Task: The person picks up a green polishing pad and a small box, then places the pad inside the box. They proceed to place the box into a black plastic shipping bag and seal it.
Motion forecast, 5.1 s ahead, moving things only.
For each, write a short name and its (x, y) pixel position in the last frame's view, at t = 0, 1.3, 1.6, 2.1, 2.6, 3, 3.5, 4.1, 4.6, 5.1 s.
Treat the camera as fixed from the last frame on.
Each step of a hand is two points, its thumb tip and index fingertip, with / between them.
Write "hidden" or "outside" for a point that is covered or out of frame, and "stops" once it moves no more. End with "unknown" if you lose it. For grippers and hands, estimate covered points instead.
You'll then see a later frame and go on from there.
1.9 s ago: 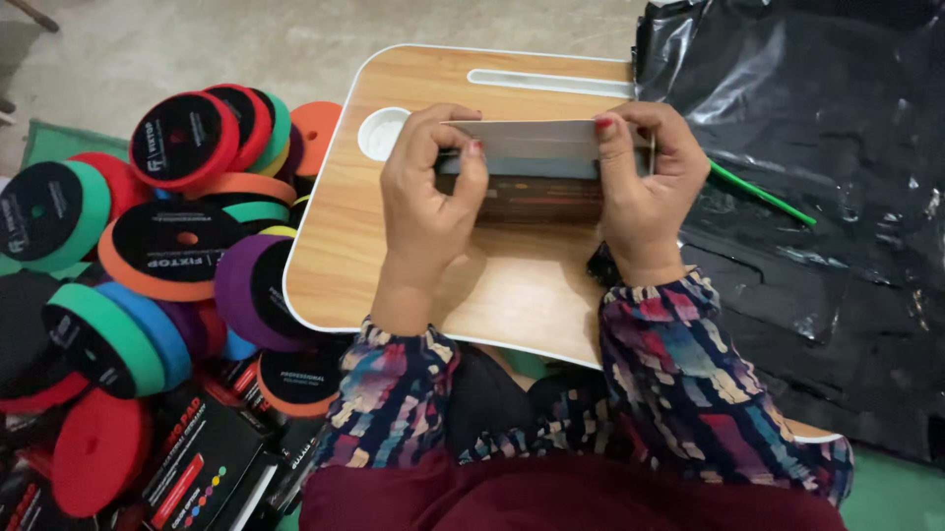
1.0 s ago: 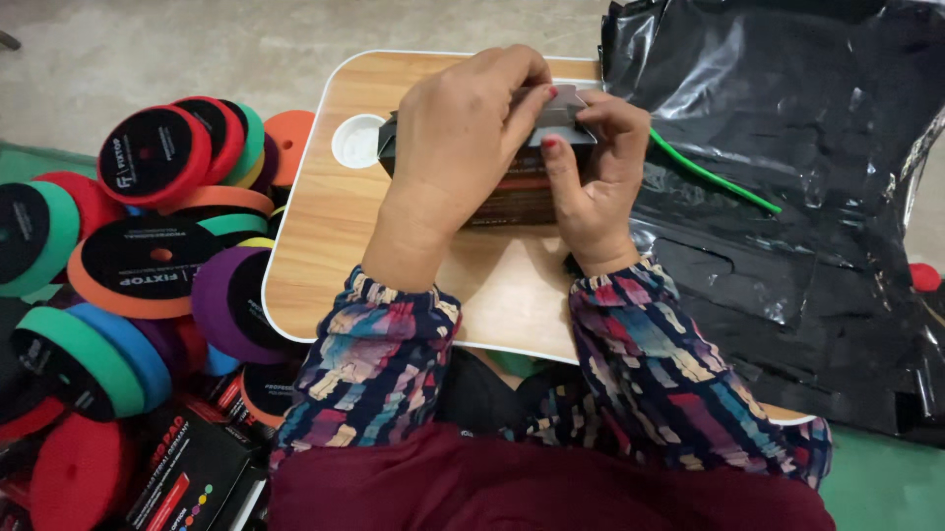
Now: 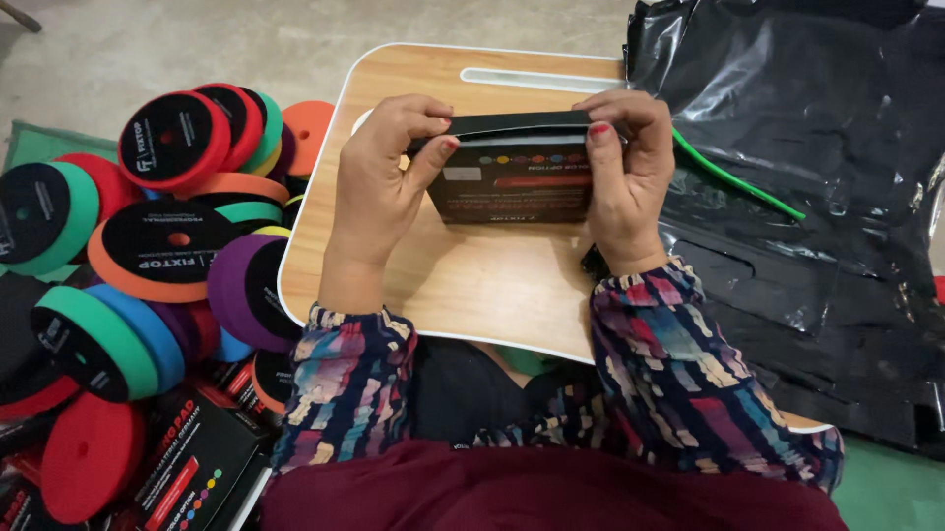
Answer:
black polishing pad box: (517, 170) (524, 173) (522, 179) (532, 188) (530, 190) (525, 173) (481, 100) (496, 113) (495, 140) (492, 143)
left hand: (450, 136)/(443, 131) (458, 133)/(464, 145) (475, 202)/(459, 159) (477, 221)/(448, 192) (482, 221)/(448, 193) (465, 208)/(413, 150) (424, 156)/(418, 143) (442, 169)/(417, 121) (458, 188)/(465, 154) (459, 188)/(464, 156)
right hand: (606, 123)/(601, 120) (575, 132)/(562, 126) (578, 144)/(570, 136) (568, 154)/(562, 154) (590, 130)/(569, 161) (554, 198)/(558, 140) (532, 174)/(542, 129) (545, 145)/(544, 124) (543, 159)/(553, 156) (495, 197)/(503, 143)

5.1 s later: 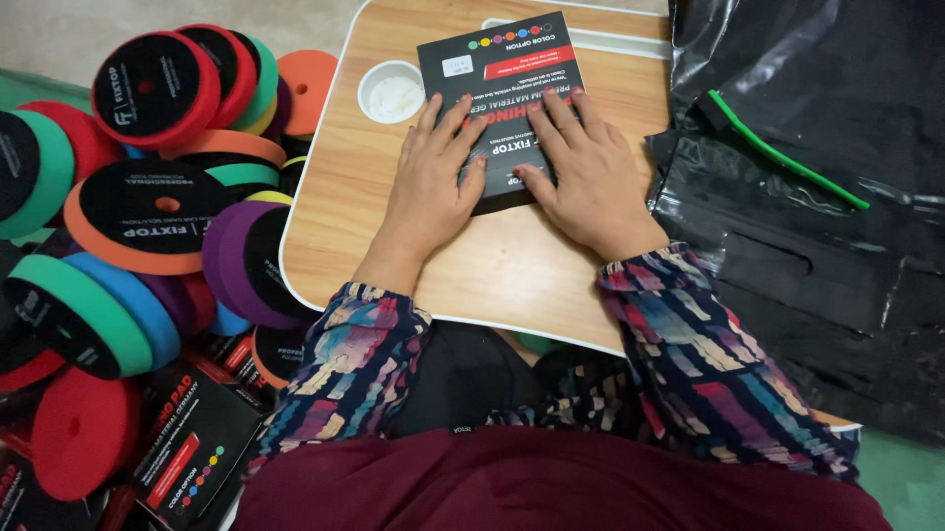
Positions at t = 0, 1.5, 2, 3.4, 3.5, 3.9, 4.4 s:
black polishing pad box: (505, 106) (513, 108) (514, 124) (537, 122) stops
green polishing pad: (75, 317) (75, 317) (75, 317) (82, 309) (69, 314) (307, 130) (573, 9)
left hand: (479, 158)/(485, 121) (487, 157)/(473, 123) (488, 181)/(470, 139) (165, 327)/(51, 322) (162, 329)/(38, 329) (394, 232)/(321, 185) (524, 37)/(545, 30)
right hand: (519, 169)/(531, 108) (514, 175)/(514, 136) (576, 250)/(578, 216) (243, 311)/(215, 282) (233, 317)/(207, 285) (371, 131)/(371, 59) (720, 9)/(704, 18)

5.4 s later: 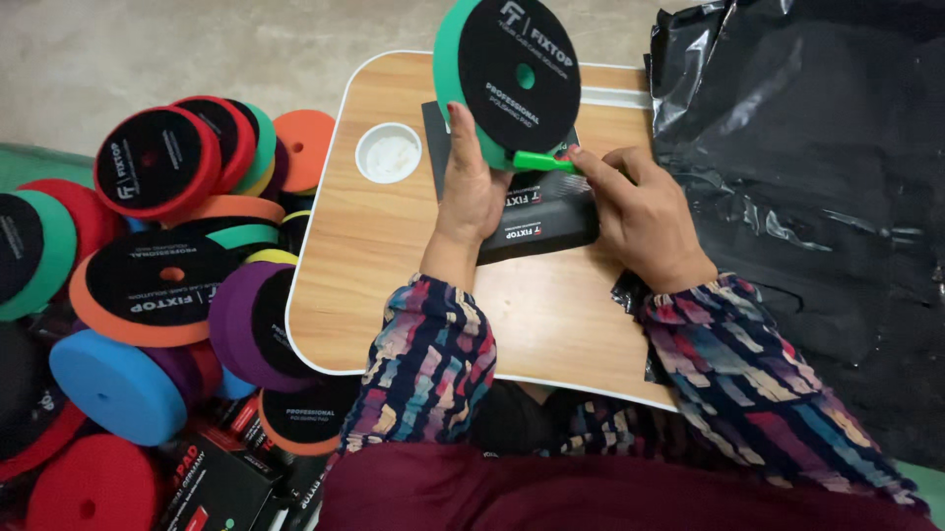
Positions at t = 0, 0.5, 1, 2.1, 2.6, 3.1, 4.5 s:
green polishing pad: (511, 77) (504, 79) (515, 91) (544, 122) (543, 118) (480, 84) (512, 105)
green-handled brush: (569, 165) (612, 119) (608, 143) (614, 116) (650, 96) (594, 124) (604, 118)
left hand: (451, 107)/(496, 81) (431, 102)/(467, 75) (435, 98)/(480, 65) (477, 114)/(515, 97) (474, 116)/(501, 102) (405, 106)/(438, 69) (437, 106)/(473, 81)
right hand: (596, 178)/(573, 155) (621, 151)/(614, 127) (625, 152)/(606, 133) (625, 150)/(613, 121) (648, 132)/(647, 100) (621, 157)/(601, 134) (629, 153)/(610, 125)

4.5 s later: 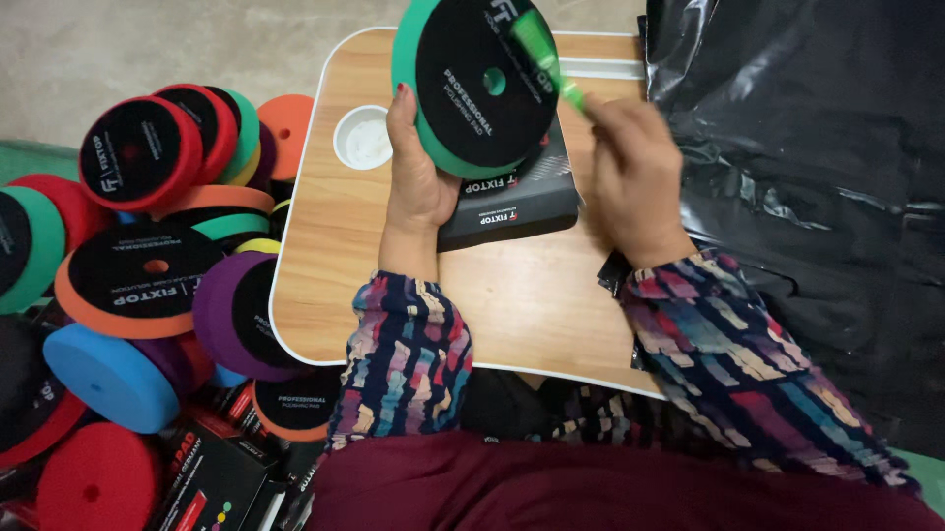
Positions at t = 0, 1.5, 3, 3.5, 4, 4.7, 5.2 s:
green polishing pad: (478, 83) (546, 81) (511, 84) (491, 69) (443, 57) (455, 59) (497, 79)
green-handled brush: (570, 93) (656, 84) (599, 82) (607, 71) (544, 127) (573, 114) (599, 170)
left hand: (404, 87)/(443, 59) (570, 179)/(568, 96) (442, 99)/(460, 67) (469, 141)/(426, 98) (367, 94)/(393, 50) (367, 98)/(398, 52) (400, 91)/(440, 53)
right hand: (608, 131)/(586, 100) (604, 122)/(608, 93) (612, 123)/(607, 81) (618, 115)/(619, 72) (585, 160)/(555, 125) (580, 155)/(564, 134) (609, 129)/(600, 79)

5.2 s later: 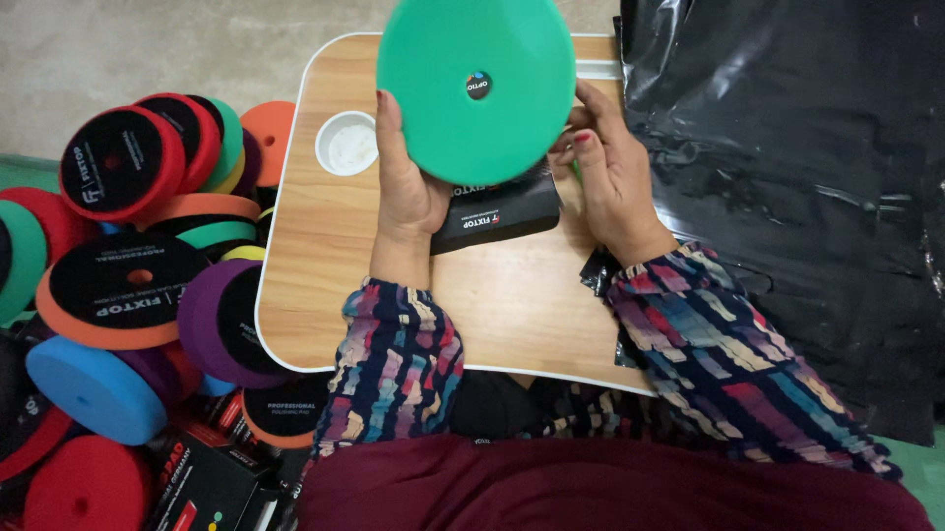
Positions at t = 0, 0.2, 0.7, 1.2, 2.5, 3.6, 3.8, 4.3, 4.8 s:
black polishing pad box: (492, 199) (492, 199) (492, 199) (490, 182) (439, 198) (589, 300) (615, 354) (586, 329) (604, 282)
green polishing pad: (475, 84) (501, 100) (608, 22) (621, 74) (534, 156) (652, 80) (670, 85) (685, 105) (622, 97)
left hand: (378, 98)/(419, 59) (409, 104)/(444, 70) (453, 231)/(431, 165) (455, 249)/(431, 192) (425, 259)/(415, 195) (399, 165)/(386, 174) (423, 189)/(414, 190) (423, 157)/(448, 140) (477, 166)/(454, 122)
right hand: (585, 131)/(576, 82) (563, 142)/(580, 75) (662, 77)/(676, 39) (705, 71)/(723, 37) (604, 121)/(596, 91) (852, 84)/outside (890, 87)/outside (846, 102)/outside (827, 95)/outside

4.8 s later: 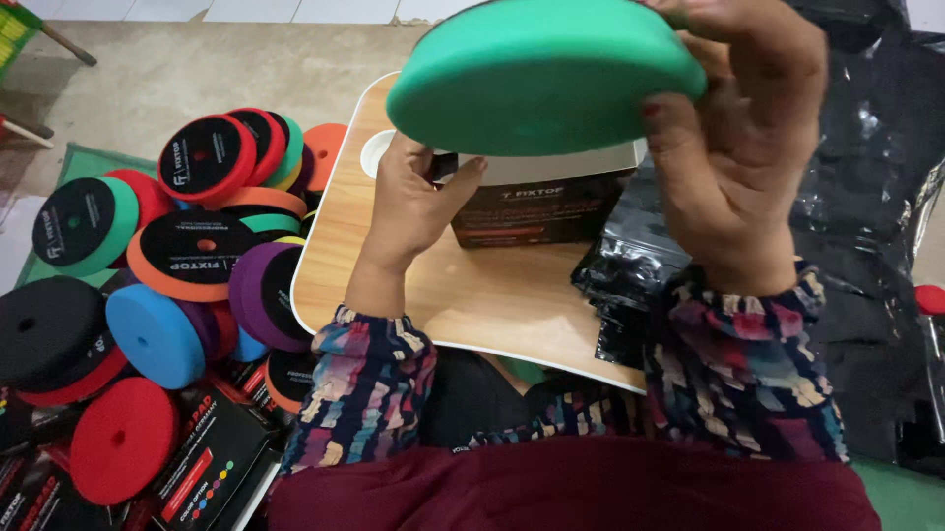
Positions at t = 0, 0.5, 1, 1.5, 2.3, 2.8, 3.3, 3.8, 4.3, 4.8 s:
black polishing pad box: (534, 199) (531, 198) (533, 203) (517, 202) (510, 196) (524, 195) (534, 191) (533, 188) (537, 159) (543, 164)
green polishing pad: (543, 80) (572, 82) (537, 121) (510, 142) (506, 163) (524, 160) (533, 168) (527, 152) (536, 122) (539, 133)
left hand: (480, 160)/(465, 124) (438, 150)/(456, 107) (431, 149)/(464, 106) (435, 140)/(467, 103) (471, 192)/(440, 131) (458, 164)/(419, 106) (470, 178)/(435, 153) (459, 163)/(441, 146) (466, 129)/(449, 98) (469, 133)/(484, 87)
right hand: (668, 87)/(713, 19) (666, 79)/(664, 32) (620, 95)/(581, 63) (556, 117)/(544, 99) (537, 189)/(532, 165) (568, 129)/(577, 92) (585, 108)/(586, 112) (602, 79)/(599, 67) (623, 142)/(656, 91) (613, 154)/(649, 103)

